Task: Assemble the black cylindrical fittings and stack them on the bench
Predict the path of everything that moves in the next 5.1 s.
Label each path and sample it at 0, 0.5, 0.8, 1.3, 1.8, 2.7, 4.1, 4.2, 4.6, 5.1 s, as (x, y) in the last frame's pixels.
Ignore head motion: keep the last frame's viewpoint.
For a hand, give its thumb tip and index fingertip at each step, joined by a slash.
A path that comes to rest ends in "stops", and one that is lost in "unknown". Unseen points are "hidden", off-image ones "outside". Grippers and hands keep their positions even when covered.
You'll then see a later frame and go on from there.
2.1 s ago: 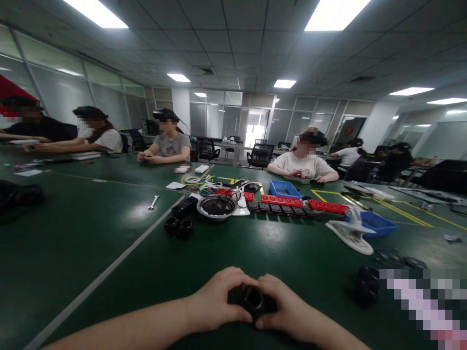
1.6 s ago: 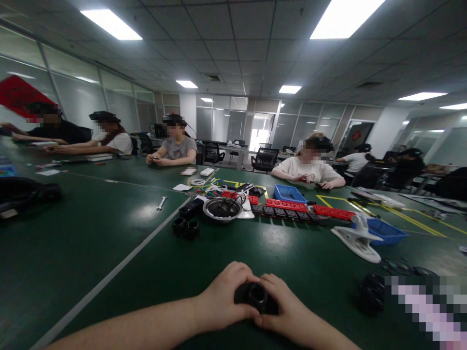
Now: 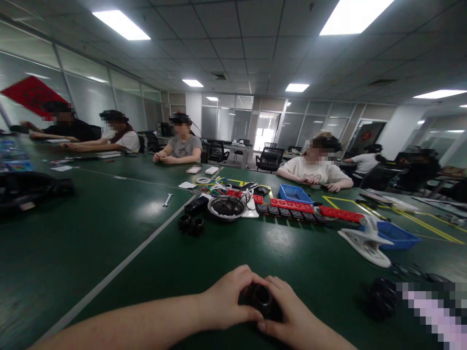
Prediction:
left hand: (260, 324)/(267, 288) (262, 325)/(265, 287) (259, 322)/(268, 287) (262, 328)/(267, 290) (260, 318)/(269, 287) (260, 322)/(272, 288) (257, 311)/(265, 286) (257, 311)/(266, 286) (258, 317)/(271, 290) (259, 314)/(267, 284)
right hand: (262, 328)/(255, 296) (255, 319)/(260, 298) (258, 325)/(252, 288) (259, 325)/(262, 302) (262, 327)/(257, 295) (268, 329)/(256, 298) (254, 316)/(264, 297) (254, 317)/(261, 292) (268, 328)/(264, 300) (256, 327)/(258, 290)

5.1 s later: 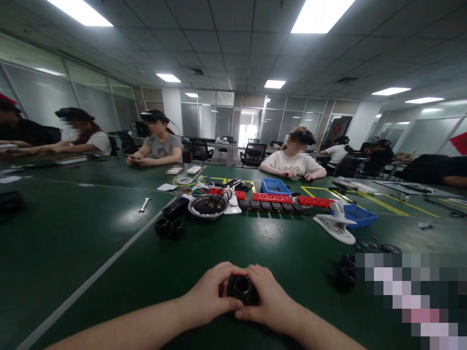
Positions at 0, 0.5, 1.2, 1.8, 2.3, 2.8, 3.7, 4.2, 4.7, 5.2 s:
left hand: (238, 307)/(246, 277) (239, 311)/(244, 277) (240, 315)/(248, 281) (237, 308)/(246, 277) (238, 307)/(245, 277) (236, 315)/(246, 282) (239, 317)/(247, 284) (236, 310)/(244, 282) (237, 310)/(245, 281) (237, 304)/(247, 278)
right hand: (236, 320)/(239, 283) (234, 311)/(247, 295) (246, 317)/(240, 295) (238, 316)/(239, 288) (238, 310)/(244, 289) (247, 317)/(241, 295) (246, 325)/(240, 296) (234, 321)/(243, 291) (241, 320)/(245, 293) (245, 317)/(242, 292)

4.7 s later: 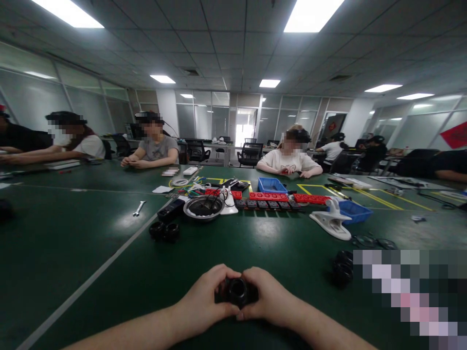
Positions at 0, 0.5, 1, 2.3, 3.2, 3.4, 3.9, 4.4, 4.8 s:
black plastic tee pipe fitting: (237, 292) (236, 288) (234, 287) (234, 286) (238, 283) stops
left hand: (233, 312)/(241, 281) (232, 305)/(242, 279) (234, 297)/(240, 278) (235, 302)/(238, 274) (243, 304)/(239, 274) (242, 303)/(241, 272) (240, 299)/(239, 270) (239, 300)/(239, 269) (240, 303)/(238, 272)
right hand: (237, 322)/(241, 294) (240, 318)/(238, 293) (226, 313)/(242, 288) unknown

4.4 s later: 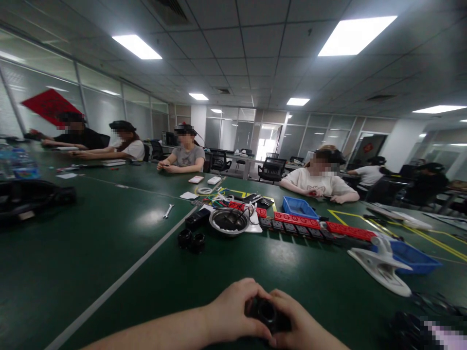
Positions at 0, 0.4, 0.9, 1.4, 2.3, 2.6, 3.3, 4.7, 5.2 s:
black plastic tee pipe fitting: (266, 314) (265, 317) (266, 319) (267, 317) (268, 324) (262, 315) stops
left hand: (271, 346)/(270, 304) outside/(268, 307) outside/(272, 312) (269, 342)/(273, 307) (269, 337)/(274, 316) (271, 327)/(264, 307) (266, 328)/(267, 307) (267, 331)/(268, 309) (264, 342)/(272, 308)
right hand: (269, 345)/(262, 320) (264, 345)/(264, 313) outside/(263, 323) outside/(266, 321) outside/(270, 328) (258, 345)/(273, 321) (260, 347)/(275, 328) (262, 348)/(273, 326) outside/(269, 324)

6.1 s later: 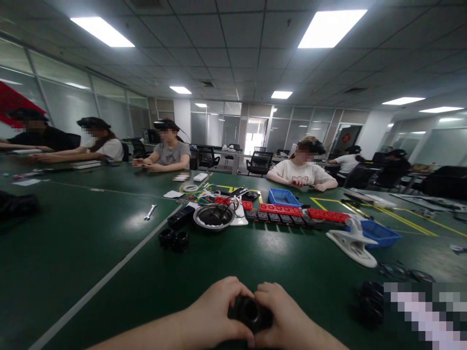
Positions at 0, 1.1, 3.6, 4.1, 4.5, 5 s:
black plastic tee pipe fitting: (250, 313) (246, 299) (243, 297) (241, 302) (242, 298) (247, 296)
left hand: (250, 341)/(253, 304) (247, 323)/(248, 294) (247, 317)/(253, 286) (253, 325)/(250, 271) (248, 318)/(252, 284) (245, 311)/(245, 287)
right hand: (248, 346)/(253, 316) (241, 326)/(248, 299) unknown

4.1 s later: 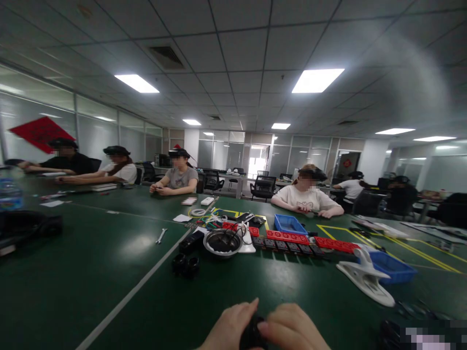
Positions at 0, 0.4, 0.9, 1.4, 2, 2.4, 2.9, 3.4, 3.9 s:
left hand: outside/(260, 301) (262, 349)/(263, 314) (258, 344)/(256, 317) (258, 341)/(263, 320) (255, 339)/(263, 311) (257, 334)/(259, 313) (256, 342)/(265, 319) (257, 339)/(264, 318) (256, 346)/(261, 321)

